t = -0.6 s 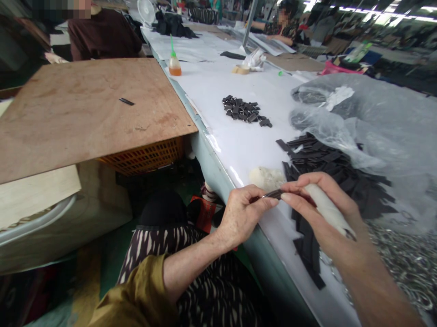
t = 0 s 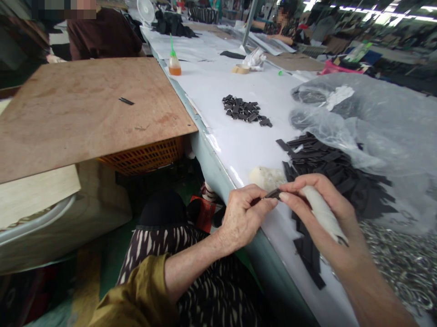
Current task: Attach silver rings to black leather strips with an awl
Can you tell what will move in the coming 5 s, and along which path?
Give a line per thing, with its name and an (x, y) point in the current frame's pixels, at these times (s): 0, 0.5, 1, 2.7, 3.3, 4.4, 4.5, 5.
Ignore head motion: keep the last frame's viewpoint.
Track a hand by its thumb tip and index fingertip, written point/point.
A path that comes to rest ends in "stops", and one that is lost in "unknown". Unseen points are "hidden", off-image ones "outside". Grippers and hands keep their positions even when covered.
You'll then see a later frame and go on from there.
white-handled awl: (316, 203) (320, 201) (330, 200) outside (338, 293) outside (395, 325) (379, 292)
folded black leather strip with silver ring: (273, 193) (277, 199) (274, 192) (247, 125) stops
black leather strip: hidden hidden hidden hidden (306, 245) (318, 249) (318, 249) (321, 260)
left hand: (276, 199)/(273, 211) (280, 209)/(282, 213) (278, 198)/(275, 203) (260, 145)/(258, 144) (299, 238)/(306, 244) (338, 260)/(329, 261) (336, 259)/(327, 258) (337, 270)/(335, 270)
right hand: (284, 194)/(291, 191) (284, 195)/(290, 190) (292, 195)/(301, 187) (386, 278)/(384, 275) (319, 271)/(322, 264) (336, 292)/(328, 290) (361, 282)/(362, 277) (382, 284)/(368, 273)

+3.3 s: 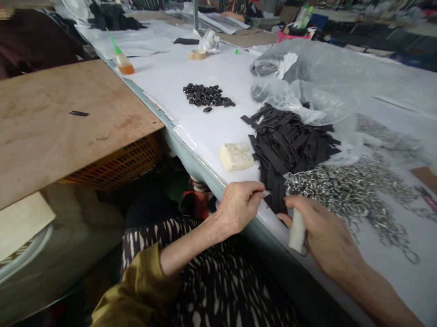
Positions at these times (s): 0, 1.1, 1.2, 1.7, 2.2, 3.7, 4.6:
white-handled awl: (298, 225) (303, 250) (331, 231) (326, 214) (364, 220) (349, 220) (345, 235)
black leather strip: (269, 197) (275, 197) (274, 196) (279, 204) (289, 206) (289, 207) (285, 217)
left hand: (262, 194)/(269, 197) (285, 199)/(282, 203) (285, 199)/(282, 201) (288, 207)/(290, 208) (282, 214)/(294, 220) (281, 211)/(295, 211) (294, 220)/(299, 224)
right hand: (283, 214)/(285, 209) (291, 224)/(286, 225) (309, 211)/(309, 207) (328, 208)/(318, 203) (315, 206)/(328, 205) (307, 205)/(316, 209) (306, 213)/(317, 208)

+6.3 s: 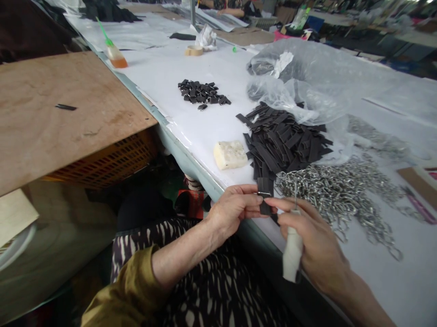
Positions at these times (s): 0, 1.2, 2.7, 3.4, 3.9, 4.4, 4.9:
white-handled awl: (294, 243) (319, 231) (313, 225) (313, 226) (313, 228) stops
black leather strip: (266, 195) (277, 204) stops
silver D-ring: (265, 193) (283, 204) hidden hidden hidden hidden hidden
left hand: (271, 201)/(272, 194) (297, 218)/(291, 215) (284, 215)/(285, 213) (295, 215)/(289, 213) (289, 212)/(286, 216) (287, 209)/(281, 215) (288, 211)/(285, 217)
right hand: (284, 223)/(275, 226) (288, 211)/(298, 209) (283, 210)/(292, 210) stops

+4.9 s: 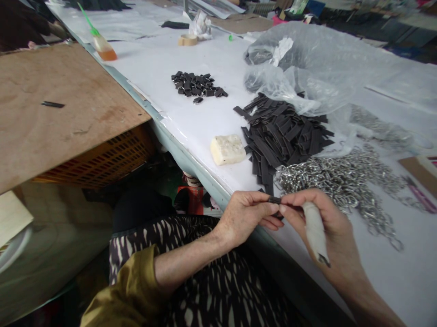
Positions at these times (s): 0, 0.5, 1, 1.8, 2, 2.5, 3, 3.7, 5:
white-handled awl: (314, 224) (313, 225) (325, 222) (290, 175) (274, 171) (267, 184) (265, 181) (263, 177) (300, 164)
black leather strip: (274, 200) (272, 199) (266, 192) (232, 172) (226, 168) (228, 167) (226, 167) (226, 164) (229, 169)
left hand: (288, 206)/(285, 213) (284, 204)/(281, 211) (273, 192)/(276, 199) (236, 169)/(242, 179) (229, 164)/(236, 173) (229, 163)/(232, 171) (229, 164)/(229, 177) (231, 166)/(233, 174) (233, 169)/(233, 175)
right hand: (283, 208)/(292, 206) (282, 207)/(291, 207) (290, 202)/(299, 204) (249, 156)/(250, 157) (243, 157)/(248, 154) (238, 177)/(244, 170) (237, 174)/(243, 170) (236, 169)/(243, 169) (259, 155)/(260, 154)

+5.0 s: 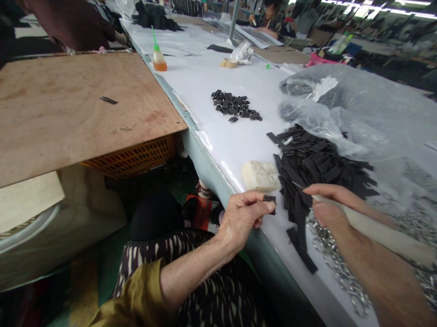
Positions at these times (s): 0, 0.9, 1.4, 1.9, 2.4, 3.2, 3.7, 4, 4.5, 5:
white-handled awl: (365, 223) (320, 182) (307, 181) (309, 182) (344, 185) (339, 192) (335, 192) (335, 193) (362, 190) (347, 198)
black leather strip: (270, 202) (273, 206) (270, 203) (268, 202) (265, 197) stops
silver D-ring: hidden (272, 221) (269, 217) (268, 216) (266, 213) stops
left hand: (276, 204)/(273, 209) (282, 209)/(279, 218) (279, 206)/(275, 215) (277, 204)/(275, 212) (274, 199)/(271, 208) (275, 198)/(273, 206) (275, 199)/(273, 206) (273, 200)/(272, 207) (269, 200)/(266, 208) (271, 200)/(270, 206)
right hand: (311, 198)/(307, 195) (279, 173)/(286, 187) (272, 173)/(278, 184) (273, 173)/(279, 184) (298, 178)/(304, 184) (296, 185)/(301, 193) (293, 187)/(299, 194) (294, 188)/(298, 194) (315, 183)/(321, 191) (297, 180)/(300, 178)

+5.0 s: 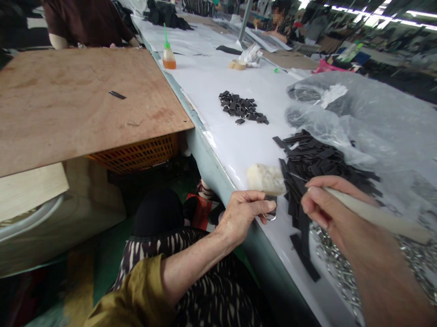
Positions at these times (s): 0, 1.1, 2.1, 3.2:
white-handled awl: (358, 207) (333, 213) (323, 213) (310, 218)
left hand: (278, 204)/(277, 211) (279, 204)/(276, 211) (280, 204)/(277, 205) (278, 203)/(267, 203)
right hand: (307, 186)/(309, 184) (288, 198)/(291, 196) (285, 200)/(287, 199) (278, 203)/(279, 201)

